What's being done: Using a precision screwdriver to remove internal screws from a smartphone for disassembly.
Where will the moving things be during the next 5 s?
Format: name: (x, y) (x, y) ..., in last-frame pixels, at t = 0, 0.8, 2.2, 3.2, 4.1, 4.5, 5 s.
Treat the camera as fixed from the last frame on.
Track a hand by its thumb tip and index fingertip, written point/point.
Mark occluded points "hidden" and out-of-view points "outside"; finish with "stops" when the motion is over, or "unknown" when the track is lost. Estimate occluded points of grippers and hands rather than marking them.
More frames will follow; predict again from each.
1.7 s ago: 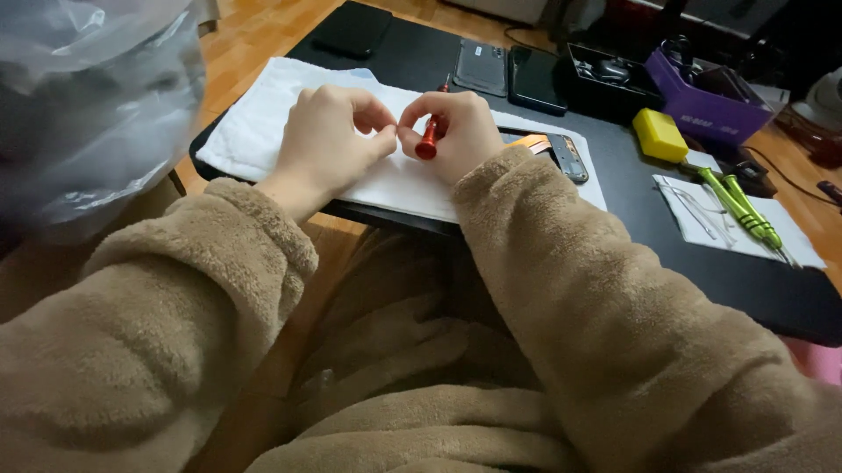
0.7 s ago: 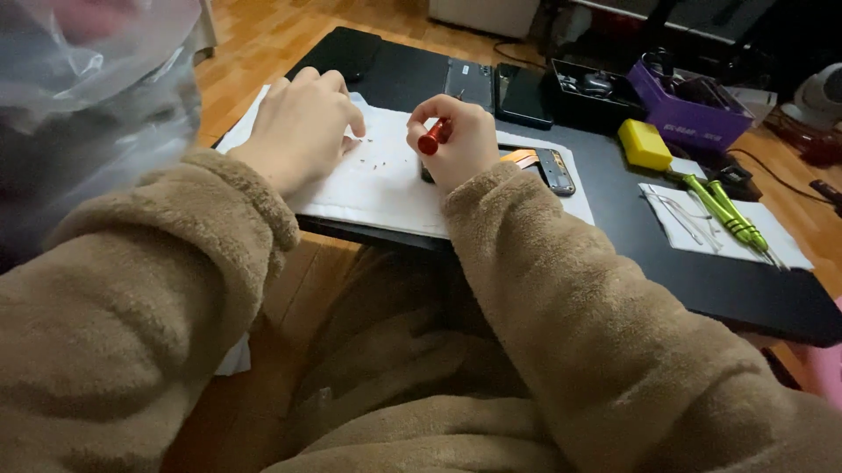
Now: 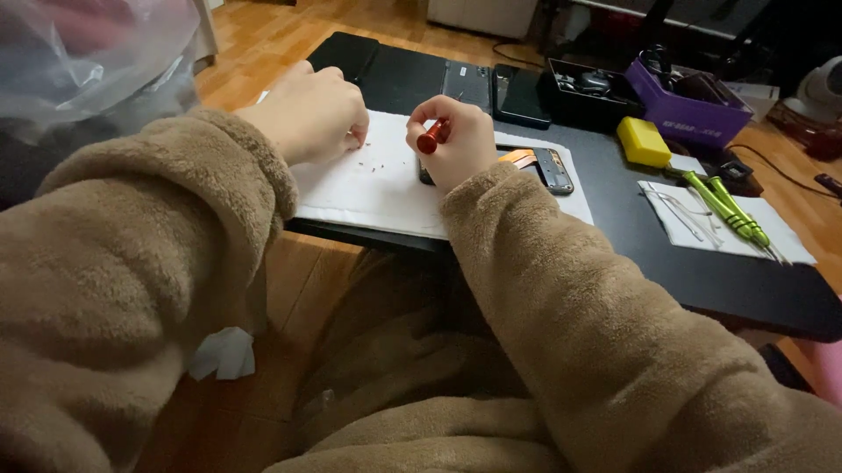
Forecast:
red precision screwdriver: (437, 130) (436, 129) (409, 147) (410, 150) (400, 158) (401, 157) (401, 128)
left hand: (350, 136)/(346, 154) (357, 141)/(346, 153) (356, 150)/(360, 161) (361, 154)/(369, 161) (374, 164)/(358, 172) (359, 138)/(361, 139) (360, 125)/(373, 139)
right hand: (416, 130)/(411, 134) (416, 129)/(411, 133) (394, 154)/(385, 162) (411, 168)/(393, 175) (397, 180)/(387, 169) (399, 172)/(392, 169) (387, 133)/(376, 134)

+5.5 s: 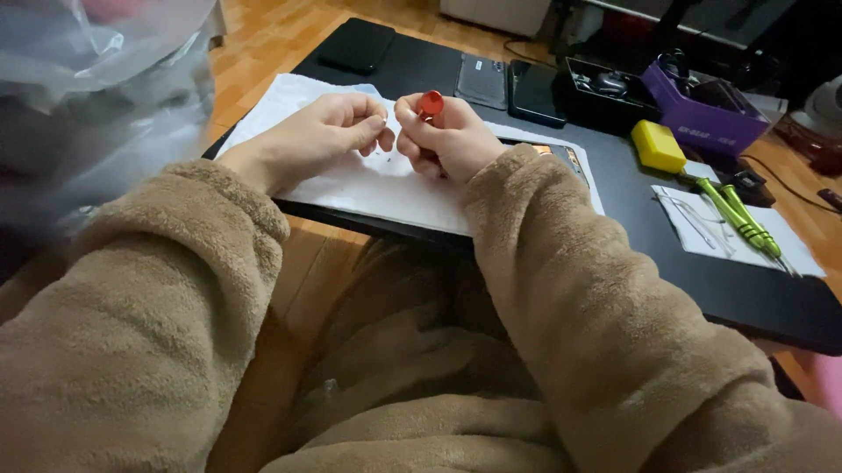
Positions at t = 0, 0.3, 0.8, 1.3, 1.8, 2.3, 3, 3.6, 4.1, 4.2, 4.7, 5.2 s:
red precision screwdriver: (426, 112) (445, 109) (451, 105) (455, 104) (409, 133) (423, 118) (404, 122) (420, 135) (459, 136) (472, 137) (511, 139) (511, 140)
left hand: (384, 122)/(396, 136) (382, 117)/(394, 135) (370, 110)/(373, 124) (367, 116)/(369, 124) (365, 138)/(365, 139) (360, 133)/(371, 130) (354, 129)/(366, 123) (358, 143)/(373, 143) (391, 158)/(389, 156) (393, 157)/(393, 155) (389, 143)/(394, 134) (396, 151)/(402, 151)
right hand: (396, 112)/(394, 118) (409, 108)/(407, 112) (427, 97)/(436, 112) (433, 94)/(434, 104) (416, 146)/(398, 147) (401, 133)/(400, 125) (407, 131)/(391, 131) (413, 153)/(396, 153) (437, 145)/(428, 139) (451, 142)/(440, 134) (485, 136)/(475, 127) (486, 141)/(476, 133)

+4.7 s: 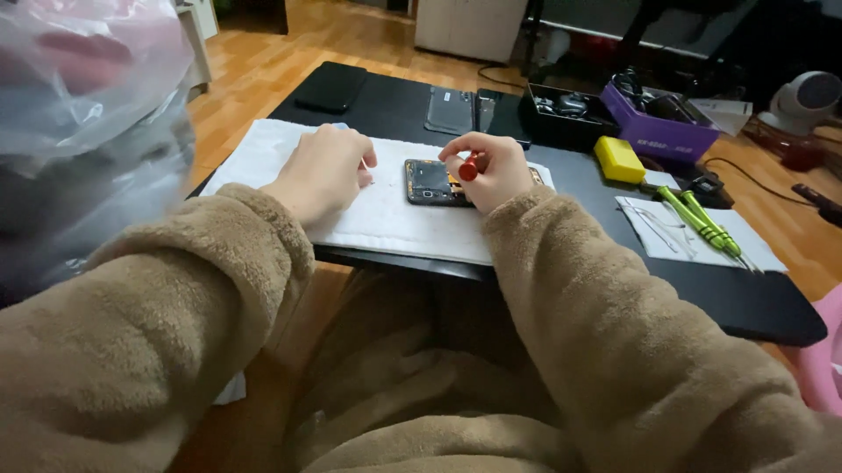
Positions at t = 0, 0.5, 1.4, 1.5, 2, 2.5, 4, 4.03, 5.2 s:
red precision screwdriver: (474, 163) (475, 163) (472, 164) (472, 164) (471, 166) (472, 165) (497, 135) stops
small clear plastic box: (337, 127) (337, 127) (337, 127) (337, 127) (337, 127) (327, 142) (332, 141) (332, 141) (363, 146)
left hand: (362, 175)/(366, 166) (368, 182)/(375, 180) (365, 177)/(365, 184) (360, 175)/(361, 181) (300, 151)/(306, 156) (312, 149)/(313, 150) (312, 132)/(311, 133) (315, 132)/(314, 133) (404, 164)/(428, 164)
right hand: (450, 161)/(440, 154) (452, 166)/(442, 160) (451, 168)/(441, 161) (450, 168)/(440, 161) (451, 169)/(440, 161) (451, 166)/(440, 158) (475, 116)/(471, 148) stops

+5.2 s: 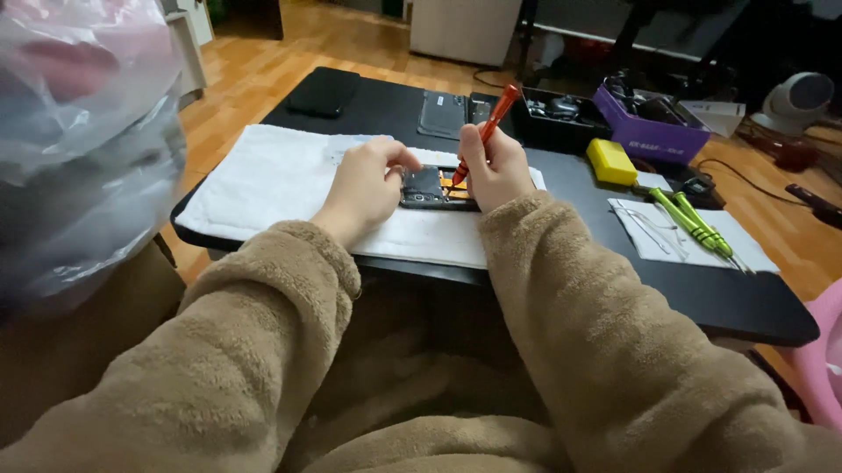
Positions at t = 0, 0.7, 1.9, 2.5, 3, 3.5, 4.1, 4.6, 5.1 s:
left hand: (395, 169)/(419, 168) (418, 183)/(427, 177) (424, 190)/(450, 189) (431, 196)/(448, 192) (434, 195)/(451, 191) (434, 194)/(452, 191) (435, 196)/(450, 192) stops
right hand: (467, 124)/(462, 154) (452, 148)/(456, 165) (451, 165)/(450, 180) (452, 188)/(453, 183) (435, 136)/(458, 183) (460, 194)/(457, 184) (436, 159)/(448, 170) (462, 193)/(455, 179) (479, 192)/(460, 191)

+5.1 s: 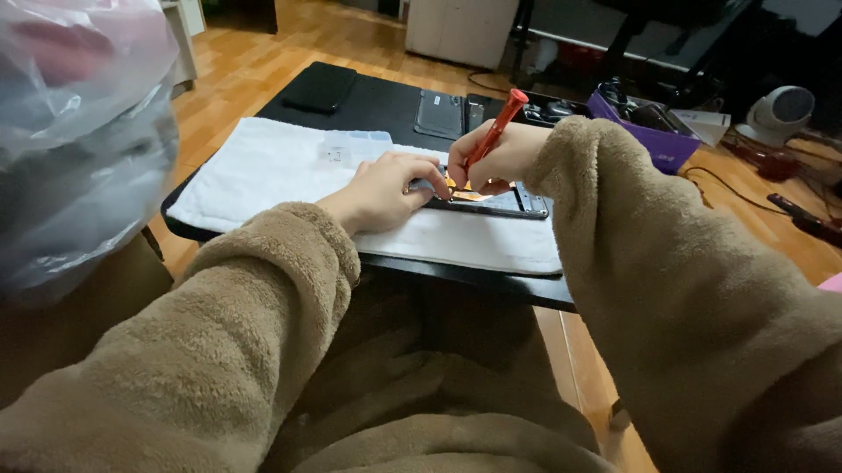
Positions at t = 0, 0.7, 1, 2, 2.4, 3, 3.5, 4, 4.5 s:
red precision screwdriver: (488, 141) (486, 138) (483, 140) (472, 130) (470, 124) (460, 132) (450, 137) (447, 135) (433, 130)
left hand: (431, 192)/(448, 195) (427, 191)/(446, 197) (428, 191)/(446, 198) (438, 192)/(444, 195) (431, 192)/(433, 186) (330, 148)/(331, 148) (337, 146)/(341, 143) (335, 147)/(343, 146) (335, 138)/(342, 138)
right hand: (477, 189)/(458, 188) (453, 183)/(459, 177) (469, 194)/(450, 181) (466, 175)/(457, 176) (459, 176)/(440, 167) (432, 135)/(433, 154) (421, 146)/(419, 156) (417, 150)/(416, 153) (402, 156)/(414, 155)

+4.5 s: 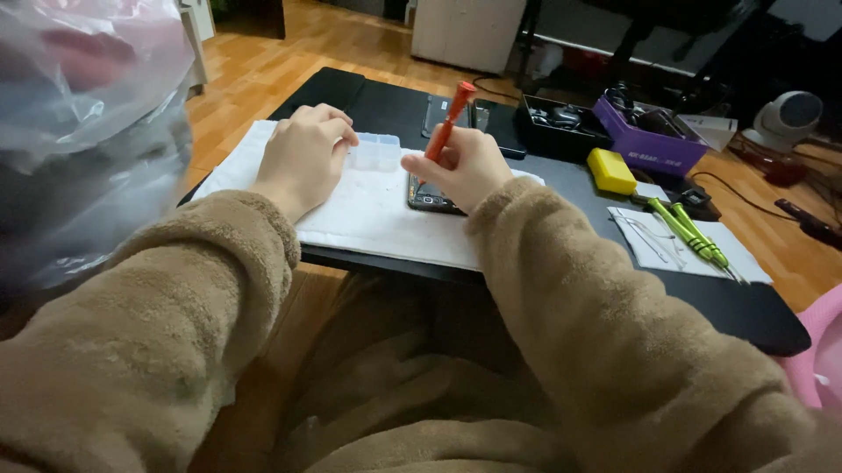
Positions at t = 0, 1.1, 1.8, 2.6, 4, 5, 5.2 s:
red precision screwdriver: (442, 135) (440, 139) (441, 139) (434, 141) (429, 148) (427, 147) (426, 141)
left hand: (345, 142)/(351, 142) (408, 200)/(423, 196) (409, 195)/(417, 204) (406, 193)/(418, 197) (414, 191)/(427, 193) (405, 192)/(423, 188) (404, 190)/(420, 195)
right hand: (411, 160)/(423, 159) (411, 184)/(426, 175) (400, 153)/(420, 167) (408, 163)/(410, 179) (397, 167)/(416, 169) (411, 165)/(406, 181) (391, 138)/(405, 176)

